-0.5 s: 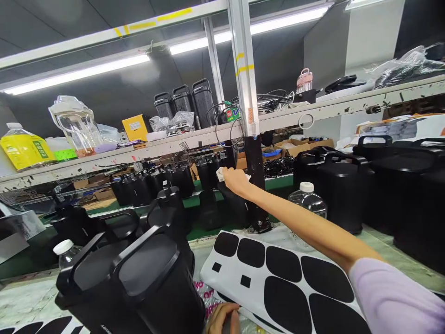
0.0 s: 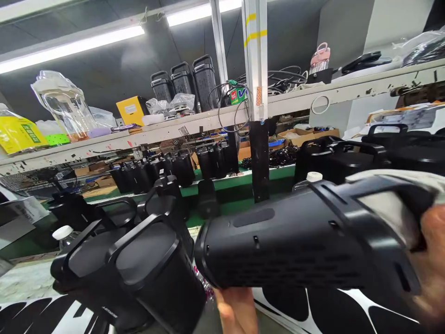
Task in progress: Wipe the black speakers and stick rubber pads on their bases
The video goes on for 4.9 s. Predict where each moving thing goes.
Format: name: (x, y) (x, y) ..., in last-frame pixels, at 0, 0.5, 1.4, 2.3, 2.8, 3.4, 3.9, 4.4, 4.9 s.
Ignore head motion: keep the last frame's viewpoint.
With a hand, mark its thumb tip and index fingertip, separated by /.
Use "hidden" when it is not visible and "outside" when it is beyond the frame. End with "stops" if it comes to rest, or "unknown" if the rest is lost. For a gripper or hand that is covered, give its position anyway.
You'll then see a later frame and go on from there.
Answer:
black speaker with handle: (299, 243) (223, 276) (230, 232) (241, 241) (244, 238) (302, 302) (294, 311) stops
white wiping cloth: (277, 205) (346, 263) (396, 299) stops
black rubber pad with square cutout: (286, 302) (286, 302) (286, 302) (286, 302) (296, 310) (404, 295) (332, 330) (318, 315) (317, 316)
left hand: (214, 301)/(228, 256) (249, 297)/(190, 264) (240, 230)/(204, 210) (253, 239)/(215, 216) (255, 238)/(218, 214) outside/(277, 284) outside/(239, 265) outside/(241, 256) outside/(243, 258)

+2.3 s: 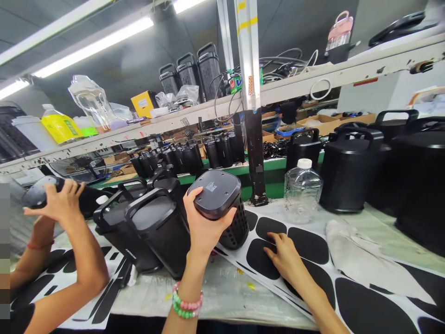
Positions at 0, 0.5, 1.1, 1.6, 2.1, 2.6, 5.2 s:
black speaker with handle: (221, 209) (224, 207) (251, 244) (247, 251) (243, 249) (243, 249) (260, 243)
white wiping cloth: (365, 260) (365, 260) (365, 260) (365, 260) (365, 260) (365, 260) (345, 244)
black rubber pad with square cutout: (263, 257) (266, 265) (321, 240) (258, 253) (259, 250) (258, 251) hidden
left hand: (231, 208)/(202, 190) (233, 208)/(204, 188) (276, 295)/(231, 229) (262, 293)/(208, 217) (264, 288)/(211, 212) (267, 293)/(211, 213) (213, 248)/(212, 235)
right hand: (268, 245)/(265, 236) (282, 258)/(280, 265) (329, 224)/(339, 229) (279, 251)/(293, 243) (280, 244)/(294, 238) (280, 244)/(293, 239) (337, 260)/(337, 254)

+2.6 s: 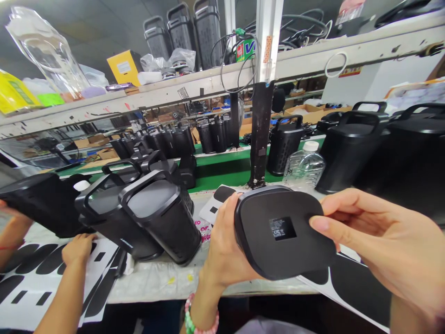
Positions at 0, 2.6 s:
black speaker with handle: (268, 232) (262, 224)
white wiping cloth: (350, 253) (342, 220)
left hand: (288, 271)/(233, 195) (216, 231)/(213, 218)
right hand: (311, 225)/(321, 219) (331, 234)/(328, 229)

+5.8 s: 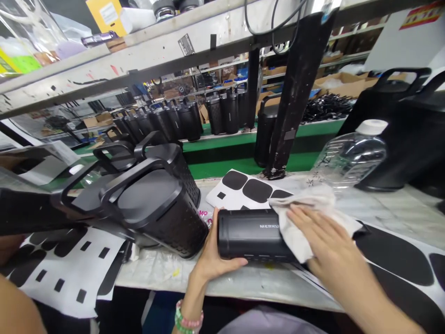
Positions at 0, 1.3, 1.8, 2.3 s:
black speaker with handle: (268, 235) (291, 242) (276, 231) (284, 226)
white wiping cloth: hidden hidden (352, 211) (240, 234)
left hand: (243, 260)/(215, 210) (248, 272)/(216, 218) (244, 273)/(214, 215) (241, 264)/(215, 212)

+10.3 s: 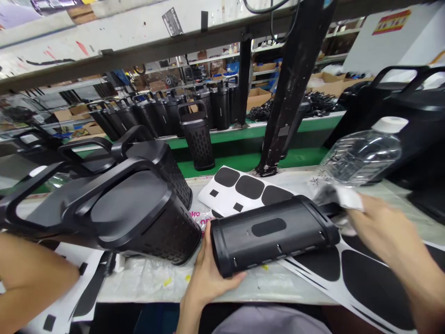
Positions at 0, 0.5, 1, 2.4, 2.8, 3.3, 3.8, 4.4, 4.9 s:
black speaker with handle: (271, 234) (284, 237) (312, 245) (266, 235) (278, 239) (272, 215) (276, 207) (271, 205) (280, 213)
white wiping cloth: (342, 197) (371, 192) outside (302, 212) (313, 216) (324, 212) (350, 192) (357, 200) (333, 202)

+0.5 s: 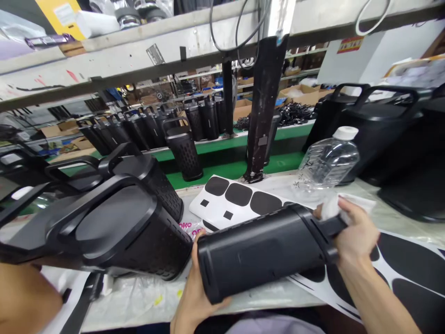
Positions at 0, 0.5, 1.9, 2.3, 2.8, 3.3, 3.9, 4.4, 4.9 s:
black speaker with handle: (266, 239) (280, 243) (249, 239) (259, 241) (255, 219) (255, 211) (252, 209) (260, 216) (264, 214)
white wiping cloth: (332, 191) (375, 175) (281, 214) (290, 216) (298, 212) (313, 192) (306, 200) (304, 202) (305, 173)

